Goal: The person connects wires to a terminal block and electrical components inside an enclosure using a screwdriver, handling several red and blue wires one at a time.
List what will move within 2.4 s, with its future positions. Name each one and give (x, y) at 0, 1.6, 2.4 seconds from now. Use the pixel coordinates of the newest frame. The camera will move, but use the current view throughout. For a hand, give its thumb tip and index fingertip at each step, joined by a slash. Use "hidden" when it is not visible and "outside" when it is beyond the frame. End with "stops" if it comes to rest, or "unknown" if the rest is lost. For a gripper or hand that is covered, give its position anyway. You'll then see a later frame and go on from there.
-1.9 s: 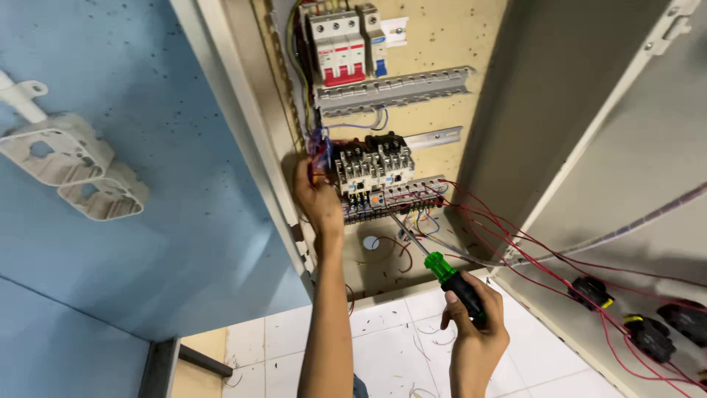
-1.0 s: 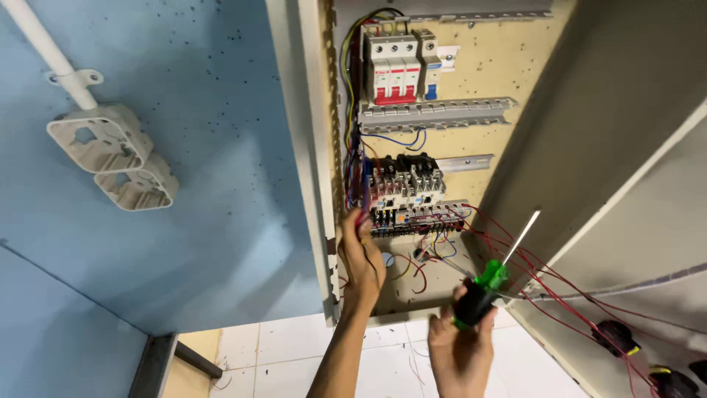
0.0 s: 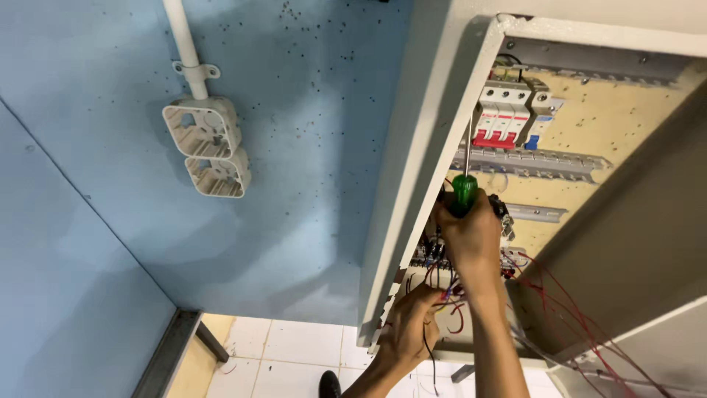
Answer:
green and black screwdriver: (465, 186) outside outside
bundle of blue, red and black wires: (444, 290) outside outside
left hand: (426, 304)/(441, 293) outside outside
right hand: (441, 213)/(455, 207) outside outside

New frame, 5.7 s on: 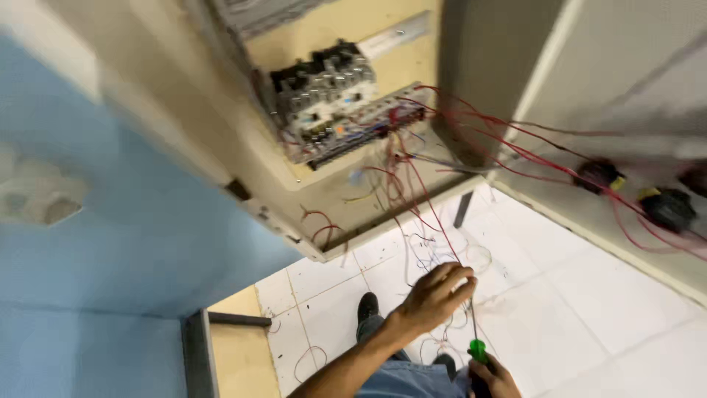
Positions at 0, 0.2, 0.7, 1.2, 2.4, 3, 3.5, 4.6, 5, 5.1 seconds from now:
green and black screwdriver: (477, 349) (488, 355) (501, 357) (417, 239) (445, 312) (455, 327) (448, 333) (446, 361) (443, 357) (441, 356)
left hand: (459, 277)/(467, 279) (457, 273)/(468, 274) (469, 286)/(495, 275) (340, 166)/(348, 153) (402, 156)/(405, 164) (317, 167)/(318, 153) (305, 146)/(291, 133) (317, 143)/(317, 143) (328, 147)/(330, 138) (328, 137)/(332, 137)
right hand: (471, 361)/(470, 360) (478, 362)/(479, 367) (495, 370)/(505, 365) (423, 272)/(431, 242) (450, 339)/(455, 315) (461, 351)/(466, 328) (454, 357)/(460, 334) (454, 388)/(454, 359) (450, 382)/(449, 356) (449, 382)/(448, 355)

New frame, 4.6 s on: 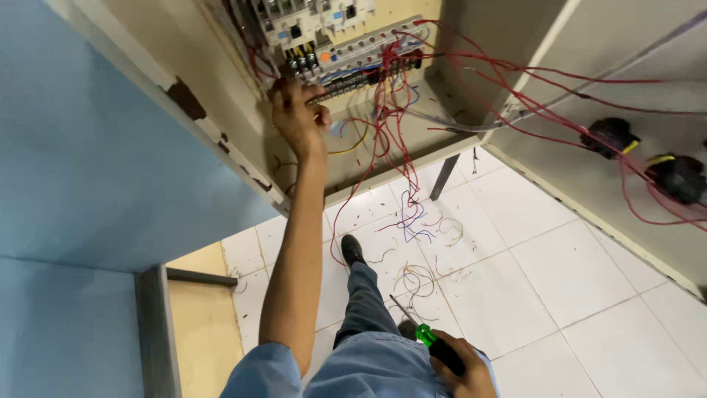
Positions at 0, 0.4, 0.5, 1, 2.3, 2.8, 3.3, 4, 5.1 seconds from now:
green and black screwdriver: (425, 334) (423, 330) (421, 329) (422, 333) (417, 312) (422, 302) (427, 290) (441, 124) (422, 115)
bunch of red wires: (387, 127) (387, 127) (387, 127) (387, 127) (387, 127) (387, 127) (387, 127) (380, 130) (347, 134)
left hand: (299, 87)/(299, 87) (313, 94)/(315, 83) (314, 80)/(318, 82) (307, 90)/(304, 80) (292, 114)/(305, 119) (251, 91)/(254, 84) (322, 149)/(331, 140) (412, 88)/(406, 89) (366, 92)/(369, 98)
right hand: (432, 361)/(433, 332) (428, 355)/(429, 329) (427, 355)/(427, 328) (430, 359)/(430, 331) (424, 331)/(424, 310) unknown

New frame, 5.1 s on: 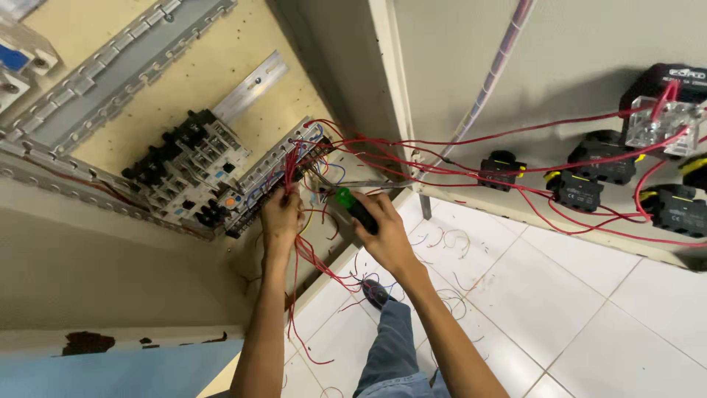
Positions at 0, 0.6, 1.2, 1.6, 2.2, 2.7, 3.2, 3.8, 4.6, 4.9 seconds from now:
green and black screwdriver: (345, 198) (334, 197) (332, 195) (331, 196) (331, 197) (334, 197) (335, 196) (373, 209) (390, 265) (383, 268)
left hand: (295, 190)/(301, 192) (294, 193)/(301, 194) (288, 187)/(290, 182) (290, 179)/(293, 177) (291, 180)/(294, 178) (293, 185)/(293, 179) (284, 188)/(289, 182) (283, 186)/(292, 184) (284, 188)/(308, 192) (285, 188)/(295, 179)
right hand: (355, 222)/(356, 194) (343, 209)/(346, 198) (344, 204)/(343, 193) (339, 205)/(340, 192) (338, 205)/(338, 193) (343, 206)/(343, 195) (344, 206)/(346, 196) (387, 217)/(382, 208) (405, 279)/(398, 264) (398, 282)/(390, 266)

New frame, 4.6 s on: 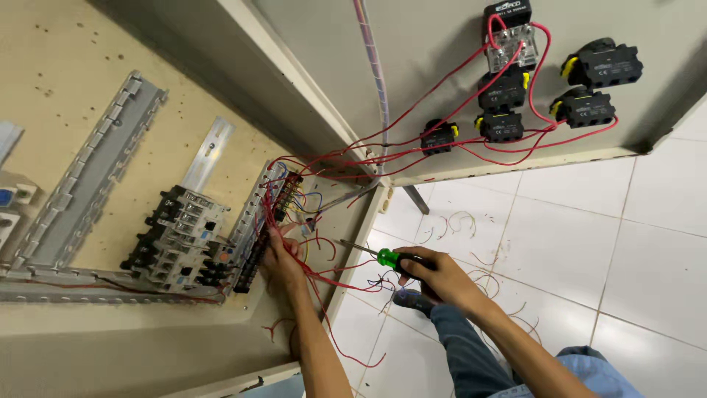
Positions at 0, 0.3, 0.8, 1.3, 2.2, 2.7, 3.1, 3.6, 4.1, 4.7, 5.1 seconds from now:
green and black screwdriver: (387, 258) (381, 263) (365, 255) (323, 224) (325, 219) (327, 210) (325, 206) (326, 216) (328, 217) (325, 209) (326, 208)
bunch of red wires: (292, 254) (290, 260) (279, 264) (292, 253) (300, 247) (295, 250) (284, 256) (291, 255) (305, 250) (292, 238) (296, 248)
left hand: (271, 229)/(294, 225) (271, 229)/(278, 219) (258, 236)/(261, 225) (292, 227)/(295, 220) (306, 224)/(297, 205) (290, 226)/(290, 217) (266, 227)/(271, 215) (286, 230)/(291, 217) (314, 220)/(309, 210) (314, 220)/(303, 206) (301, 223)/(275, 211)
right hand: (403, 264)/(394, 254) (398, 269)/(388, 259) (379, 264)/(371, 252) (333, 234)/(328, 219) (336, 230)/(331, 214) (335, 221)/(333, 203) (337, 225)/(343, 187) (343, 241)/(341, 215) (341, 241)/(341, 214) (337, 209)/(333, 209) (347, 230)/(328, 200)

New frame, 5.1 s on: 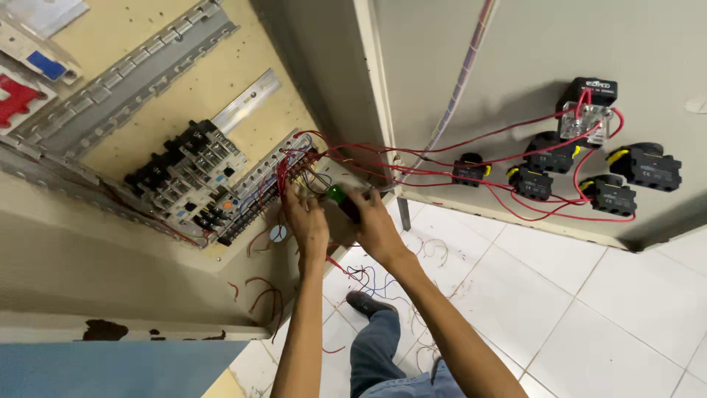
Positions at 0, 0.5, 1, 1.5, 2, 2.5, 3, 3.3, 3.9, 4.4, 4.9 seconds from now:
green and black screwdriver: (337, 193) (339, 190) (338, 185) (330, 192) (334, 198) (327, 200) (322, 198) (318, 197) (315, 192) (324, 200) (323, 209)
bunch of red wires: (298, 221) (287, 223) (278, 228) (274, 222) (287, 211) (285, 213) (284, 213) (281, 221) stops
left hand: (307, 198)/(285, 178) (297, 203)/(276, 180) (288, 188)/(283, 177) (284, 190)/(281, 178) (314, 178)/(316, 179) (317, 175)/(314, 174) (308, 174)/(313, 169) (326, 169)/(331, 181) (312, 182)/(322, 177) (323, 176)/(334, 194) (312, 189)/(327, 190)
right hand: (349, 221)/(342, 187) (351, 210)/(362, 178) (345, 205)/(360, 176) (333, 201)/(343, 200) (341, 211)/(347, 195) (338, 215)/(342, 198) (338, 206)/(339, 204) (340, 223)/(307, 206) (350, 192)/(331, 218) (347, 236)/(319, 212) (339, 244)/(340, 217)

